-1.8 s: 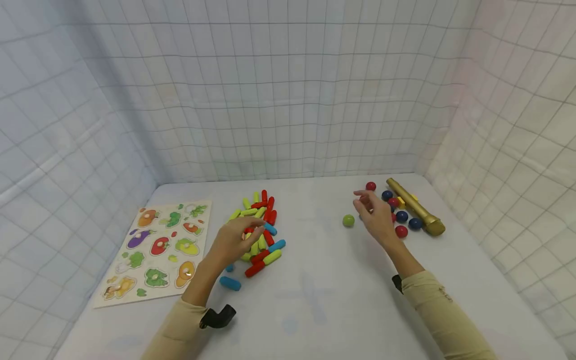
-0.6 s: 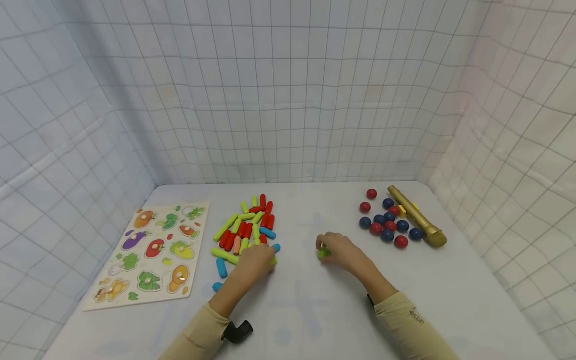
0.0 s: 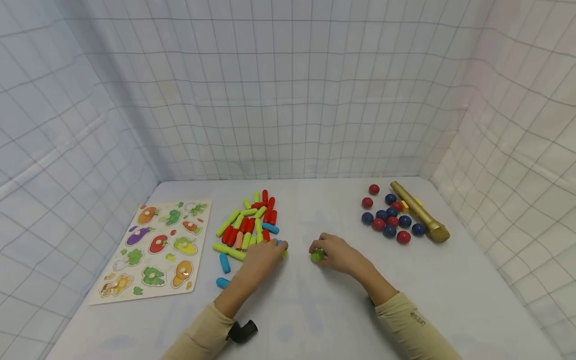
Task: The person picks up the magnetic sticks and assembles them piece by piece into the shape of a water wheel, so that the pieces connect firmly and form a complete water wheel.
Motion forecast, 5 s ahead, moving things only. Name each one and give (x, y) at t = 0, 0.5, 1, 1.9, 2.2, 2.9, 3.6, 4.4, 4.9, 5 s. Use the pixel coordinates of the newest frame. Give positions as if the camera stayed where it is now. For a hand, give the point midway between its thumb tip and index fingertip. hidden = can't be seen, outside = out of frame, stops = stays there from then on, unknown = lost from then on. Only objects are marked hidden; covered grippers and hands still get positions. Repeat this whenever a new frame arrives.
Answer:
lime green magnetic stick: (284, 255) (306, 261) (310, 269) (318, 275) (319, 275) (322, 274) (331, 272) hidden hidden hidden
blue magnetic stick: (278, 242) (278, 242) (279, 244) (281, 248) (281, 246) (305, 258) (306, 265) (310, 272) stops
red magnetic stick: (252, 273) (252, 273) hidden hidden hidden hidden (252, 280) (299, 255) (307, 258) (306, 259)
left hand: (274, 255) (294, 264) (287, 254) (266, 248) (266, 250) (292, 260) (257, 268) (293, 256) stops

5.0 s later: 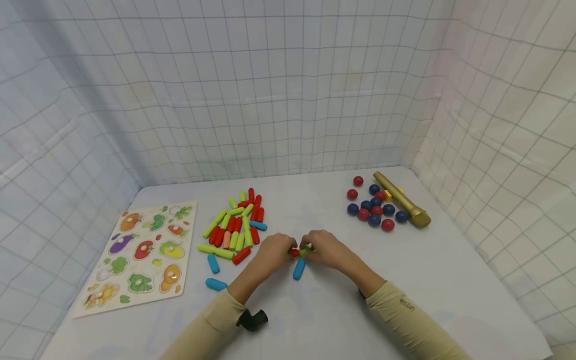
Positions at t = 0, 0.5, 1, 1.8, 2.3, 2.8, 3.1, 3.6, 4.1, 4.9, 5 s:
blue magnetic stick: (299, 268) (302, 270) (306, 270) (315, 268) (316, 269) hidden hidden hidden hidden hidden hidden
red magnetic stick: (294, 253) (289, 257) (291, 261) (297, 268) (297, 269) (308, 266) (310, 266) stops
blue magnetic stick: (216, 285) (224, 286) (228, 279) (285, 252) (293, 253) (291, 260) (293, 263) (294, 265) stops
red magnetic stick: (241, 256) (241, 256) (241, 256) (241, 256) (241, 256) (245, 253) (247, 251) (277, 248) (291, 250) (286, 249) (287, 252)
left hand: (286, 252) (220, 285) (222, 282) (280, 254) (285, 254) (238, 256) (239, 255) (268, 250) (282, 251) (243, 237) (243, 239)

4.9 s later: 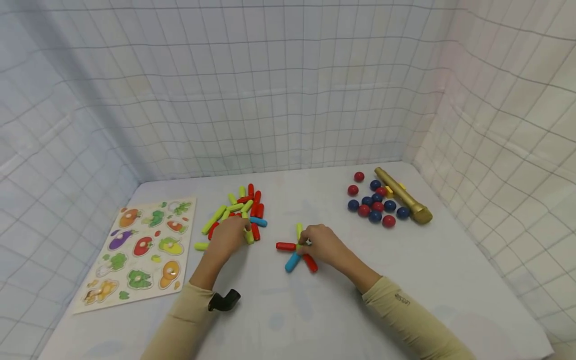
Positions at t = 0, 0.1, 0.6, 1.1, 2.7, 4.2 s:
lime green magnetic stick: (299, 232) (297, 233) (288, 239) (287, 241) hidden hidden
blue magnetic stick: hidden hidden hidden hidden (311, 232) (317, 246)
red magnetic stick: (311, 263) (313, 261) hidden hidden (318, 247) (308, 259)
blue magnetic stick: (292, 262) (296, 263) (308, 262) (308, 263) (308, 264) (290, 263)
red magnetic stick: (285, 246) (286, 249) (292, 258) (292, 260) (291, 264) hidden
lime green magnetic stick: (249, 237) (250, 238) (252, 238) (267, 233) hidden (302, 231)
red magnetic ball: (389, 221) (389, 221) (389, 221) (389, 221) hidden (333, 247)
left hand: (242, 233) (243, 235) (245, 236) (259, 235) (300, 248) (295, 248)
right hand: (290, 248) (289, 249) (291, 248) (290, 248) (367, 213) (333, 233)

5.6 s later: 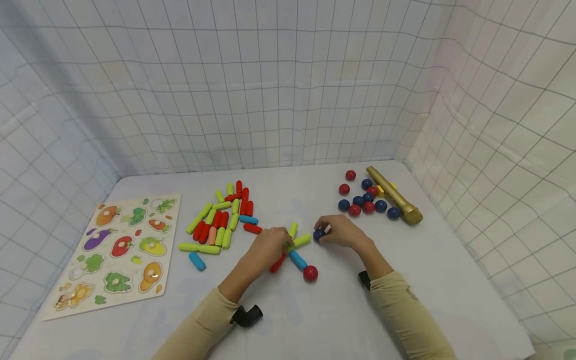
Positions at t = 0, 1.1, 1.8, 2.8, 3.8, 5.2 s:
lime green magnetic stick: (292, 232) (303, 238) (304, 241) (305, 249) (306, 254) (298, 265)
blue magnetic stick: (298, 260) (291, 262) (289, 262) (280, 262) (280, 265) hidden
red magnetic stick: (277, 264) (291, 229) (293, 231) hidden hidden hidden
blue magnetic stick: hidden hidden hidden (283, 226) (287, 229) (308, 241)
red magnetic stick: hidden hidden hidden (301, 237) (304, 240) (310, 257)
lime green magnetic stick: (302, 240) (302, 254) (301, 256) (294, 262) (294, 265) hidden
red magnetic ball: (311, 273) (294, 280) (289, 281) (271, 278) (269, 279) (260, 244)
dark blue magnetic ball: (319, 235) (317, 264) (314, 267) (299, 279) (297, 283) hidden
red magnetic ball: (355, 210) (354, 210) (323, 235) (322, 251) (322, 258) (301, 284)
dark blue magnetic ball: (344, 205) (344, 205) (344, 205) (341, 205) (315, 231) (325, 266)
red magnetic ball: (368, 207) (368, 207) (368, 207) (368, 207) (368, 207) (348, 222)
right hand: (309, 236) (342, 211) (316, 237) (329, 207) (305, 234) (340, 222)

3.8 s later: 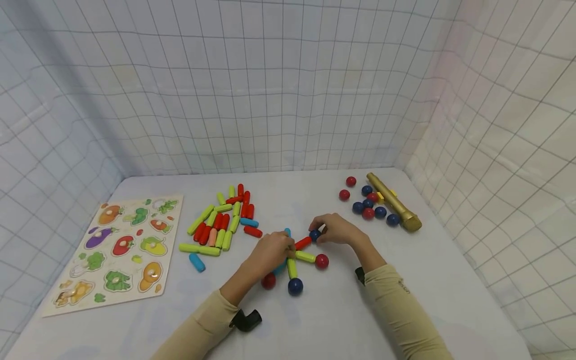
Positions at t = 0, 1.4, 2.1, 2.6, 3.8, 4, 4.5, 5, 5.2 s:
green magnetic ball: (291, 252) (295, 252) (294, 253) (295, 254) (296, 256) (298, 254) (298, 252) (304, 249) (305, 249)
lime green magnetic stick: (305, 257) (297, 268) (296, 269) (294, 270) hidden hidden (287, 264) (299, 263) (299, 263)
blue magnetic stick: (279, 268) hidden hidden hidden (283, 236) (286, 234) (290, 237) stops
blue magnetic stick: (287, 232) (308, 245) (309, 247) (309, 247) (311, 261) (313, 260) hidden hidden hidden
red magnetic stick: (303, 243) (309, 261) (308, 263) (307, 264) (295, 272) (297, 271) (300, 269) (313, 265) (313, 266)
lime green magnetic stick: (292, 268) hidden hidden hidden hidden hidden (284, 248) (290, 248) (290, 247)
red magnetic ball: (268, 281) (260, 247) (259, 245) (260, 244) (280, 229) (283, 227) stops
dark blue magnetic ball: (295, 286) hidden hidden hidden (263, 244) (265, 243) (268, 242) (273, 247) (273, 247)
red magnetic ball: (321, 261) (299, 287) (298, 288) (296, 289) (269, 284) (270, 282) (274, 276) (289, 278) (290, 278)
dark blue magnetic ball: (315, 235) (323, 269) (322, 272) (321, 275) (295, 291) (298, 290) (301, 288) (319, 282) (320, 282)
red magnetic ball: (368, 213) (348, 226) (322, 240) (323, 243) (326, 266) (329, 266) hidden hidden hidden
dark blue magnetic ball: (357, 208) (357, 208) (357, 208) hidden (317, 235) (319, 235) (322, 232) (323, 224) (323, 223)
red magnetic stick: (253, 232) (253, 232) (253, 232) (253, 232) (253, 232) (253, 232) (257, 232) (264, 228) (269, 235)
left hand: (285, 253) (290, 253) (290, 255) (291, 255) (290, 258) (292, 256) (250, 231) (258, 229) (266, 232)
right hand: (304, 237) (340, 226) (314, 241) (340, 207) (307, 238) (307, 235) (285, 253) (292, 250) (293, 250)

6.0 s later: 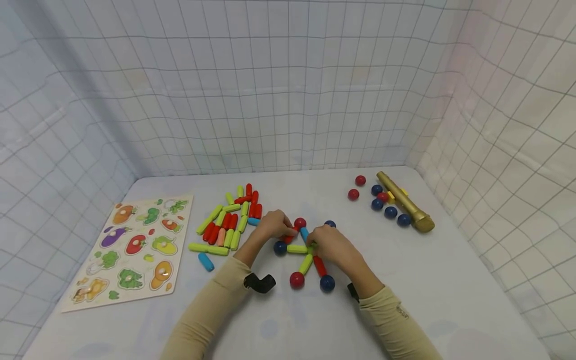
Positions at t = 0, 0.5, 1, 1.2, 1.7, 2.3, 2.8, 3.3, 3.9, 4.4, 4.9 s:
lime green magnetic stick: (306, 264) (306, 264) (305, 264) (304, 264) (297, 258) (297, 259) (296, 258) (295, 257) (294, 254) (296, 244) (295, 244)
blue magnetic stick: hidden hidden hidden hidden (327, 266) (327, 266) (326, 265) (323, 266) (322, 265) (311, 266) (311, 266)
red magnetic stick: (320, 266) (319, 266) (319, 265) (318, 266) (309, 266) (309, 267) (308, 267) (305, 268) (303, 265) (297, 257) (296, 257)
lime green magnetic stick: (297, 249) (296, 250) (296, 250) (296, 249) (298, 242) (298, 243) (297, 243) (297, 242) (297, 239) (308, 233) (308, 233)
red magnetic ball: (300, 224) (296, 225) (295, 224) (299, 223) (311, 223) (312, 223) (312, 223) (313, 224) (317, 223) hidden hidden
dark blue magnetic ball: (280, 248) (278, 249) (278, 249) (279, 246) (284, 234) (284, 233) (284, 233) (285, 233) (288, 229) (306, 222) (306, 222)
red magnetic ball: (297, 280) (297, 282) (297, 280) (294, 279) (281, 267) (282, 268) (280, 267) (278, 264) (277, 258) (281, 237) (281, 237)
dark blue magnetic ball: (327, 283) (327, 282) (328, 283) (324, 284) (306, 285) (305, 285) (305, 287) (301, 287) (296, 282) (280, 265) (281, 265)
red magnetic ball: hidden hidden hidden hidden (338, 275) (339, 275) (339, 275) (336, 279) (334, 279) (312, 286) (312, 286)
red magnetic stick: (289, 238) (288, 236) (288, 236) (290, 235) (299, 228) (298, 228) (298, 228) (299, 229) (303, 227) (316, 226) (317, 226)
lime green magnetic stick: (235, 240) (235, 240) (233, 242) (234, 245) (255, 247) (281, 248) (282, 248) (281, 248) (283, 243) (294, 230) (294, 230)
left hand: (285, 232) (276, 234) (227, 242) (231, 239) (240, 239) (272, 246) (274, 248) (250, 244) (212, 244) (213, 244) (230, 231)

